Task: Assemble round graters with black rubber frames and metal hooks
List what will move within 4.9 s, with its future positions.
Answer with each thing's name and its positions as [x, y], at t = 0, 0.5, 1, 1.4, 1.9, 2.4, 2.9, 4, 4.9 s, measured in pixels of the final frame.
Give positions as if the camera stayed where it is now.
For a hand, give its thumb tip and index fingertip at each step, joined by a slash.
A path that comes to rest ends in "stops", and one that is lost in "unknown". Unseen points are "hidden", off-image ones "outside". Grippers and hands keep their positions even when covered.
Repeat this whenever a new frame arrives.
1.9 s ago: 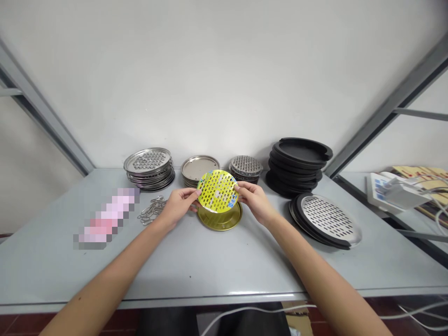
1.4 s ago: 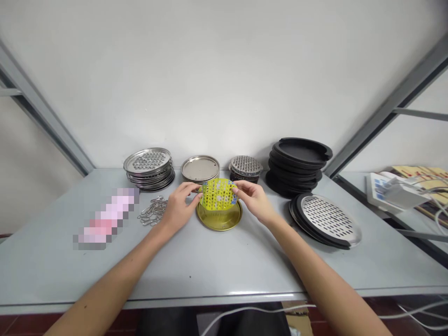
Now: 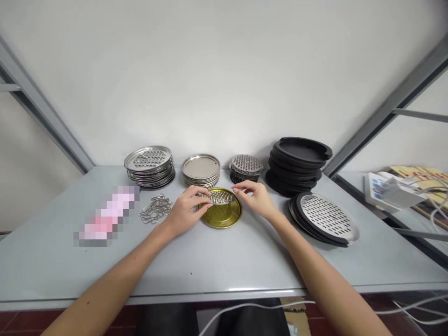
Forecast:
spiked metal disc with yellow printed back: [220, 197] [220, 198] [218, 199] [218, 205] [218, 206] [219, 207] [220, 206] [227, 206] [225, 205]
left hand: [209, 203]/[214, 204] [211, 203]/[216, 204] [208, 204]/[206, 187] [207, 210]/[207, 201] [207, 214]/[209, 203] [209, 217]/[210, 202] [210, 217]/[211, 204] [209, 218]/[213, 203] [209, 211]/[209, 200]
right hand: [234, 189]/[232, 190] [231, 207]/[225, 208] [234, 209]/[227, 212] [228, 218]/[223, 221] [226, 221]/[224, 224] [228, 220]/[224, 223] [229, 219]/[226, 218] [238, 214]/[233, 197] [234, 205]/[232, 208]

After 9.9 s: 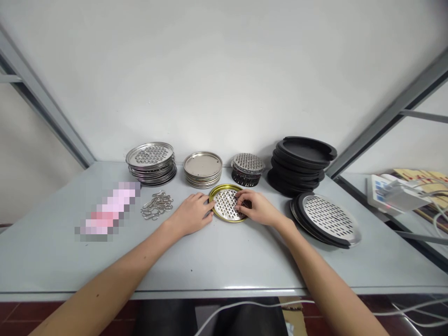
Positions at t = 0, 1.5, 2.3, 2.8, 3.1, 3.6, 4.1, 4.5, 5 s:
spiked metal disc with yellow printed back: [228, 203] [229, 204] [228, 204] [228, 204] [228, 210] [226, 217] [225, 208] [232, 210] [223, 220]
gold round metal tray: [228, 203] [229, 203] [229, 203] [228, 204] [228, 210] [226, 218] [224, 208] [232, 210] [223, 220]
left hand: [212, 212]/[216, 204] [211, 213]/[217, 203] [216, 217]/[215, 199] [213, 214]/[213, 202] [214, 211]/[211, 215] [215, 242]/[220, 200] [221, 222]/[215, 198] [224, 227]/[229, 207] [219, 250]/[224, 197]
right hand: [237, 207]/[238, 209] [236, 206]/[235, 188] [235, 205]/[233, 192] [239, 198]/[235, 188] [241, 200]/[234, 194] [243, 194]/[235, 193] [241, 198]/[237, 201] [242, 198]/[237, 199] [229, 209]/[222, 201]

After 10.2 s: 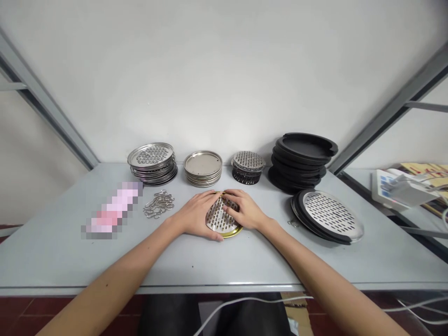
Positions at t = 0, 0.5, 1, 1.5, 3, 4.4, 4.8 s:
spiked metal disc with yellow printed back: [223, 216] [222, 216] [223, 215] [223, 214] [219, 207] stops
left hand: [219, 242]/[223, 193] [220, 241]/[222, 191] [221, 242]/[222, 190] [218, 241]/[222, 190] [210, 226]/[213, 196] [153, 166]/[156, 164] [152, 166]/[155, 164]
right hand: [224, 208]/[220, 197] [225, 208]/[218, 197] [226, 207]/[218, 199] [233, 197]/[228, 191] [245, 187]/[245, 176] [235, 199]/[231, 193] [235, 199]/[231, 193]

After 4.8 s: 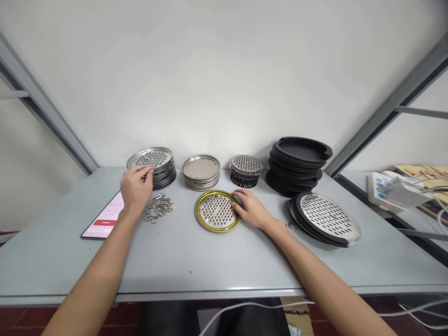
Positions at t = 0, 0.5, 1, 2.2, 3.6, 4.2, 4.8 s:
silver perforated round lid: [150, 159] [148, 157] [152, 147] [219, 193] [217, 210] stops
left hand: [150, 170]/[154, 168] [146, 168]/[150, 164] [137, 162]/[140, 157] [200, 191]/[198, 177] [203, 234]/[204, 197] [205, 235]/[209, 194] [207, 230]/[208, 190]
right hand: [233, 203]/[230, 197] [233, 203]/[231, 192] [233, 203]/[231, 190] [241, 189]/[239, 181] [237, 195]/[234, 196] [233, 235]/[227, 192] [232, 232]/[227, 189]

